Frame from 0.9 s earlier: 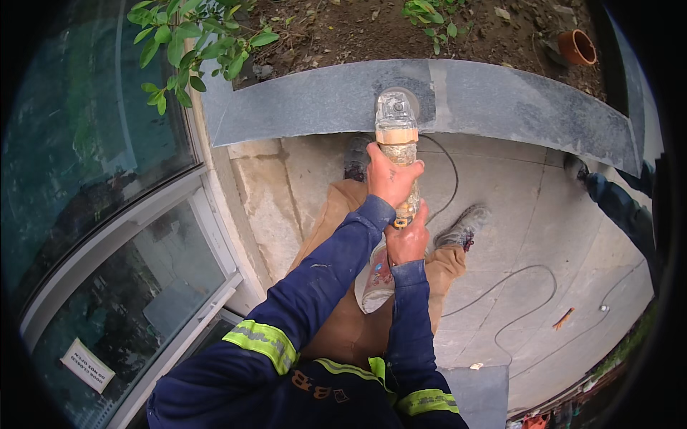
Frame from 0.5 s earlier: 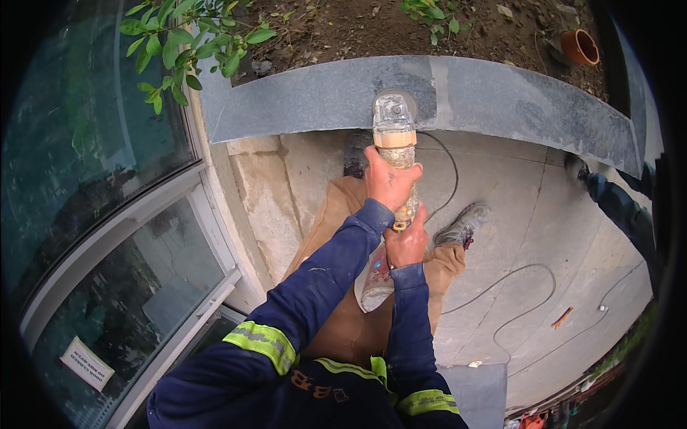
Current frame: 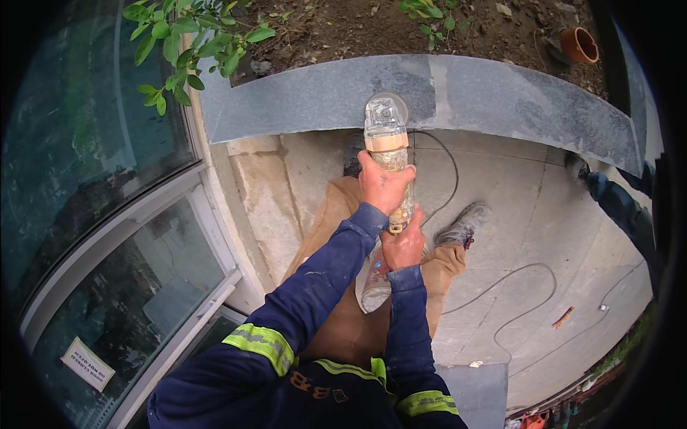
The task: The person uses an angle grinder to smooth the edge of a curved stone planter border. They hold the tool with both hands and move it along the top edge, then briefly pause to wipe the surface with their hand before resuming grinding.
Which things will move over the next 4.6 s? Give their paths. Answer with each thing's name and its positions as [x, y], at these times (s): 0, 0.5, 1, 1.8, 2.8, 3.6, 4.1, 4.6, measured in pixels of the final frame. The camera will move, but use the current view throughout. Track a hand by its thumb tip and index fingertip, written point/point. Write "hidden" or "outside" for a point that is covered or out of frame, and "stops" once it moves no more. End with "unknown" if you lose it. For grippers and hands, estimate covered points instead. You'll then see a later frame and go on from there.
right hand: [387, 229]/[415, 204] [385, 230]/[415, 206] [387, 227]/[416, 204] [386, 222]/[415, 198] [376, 218]/[407, 198] stops

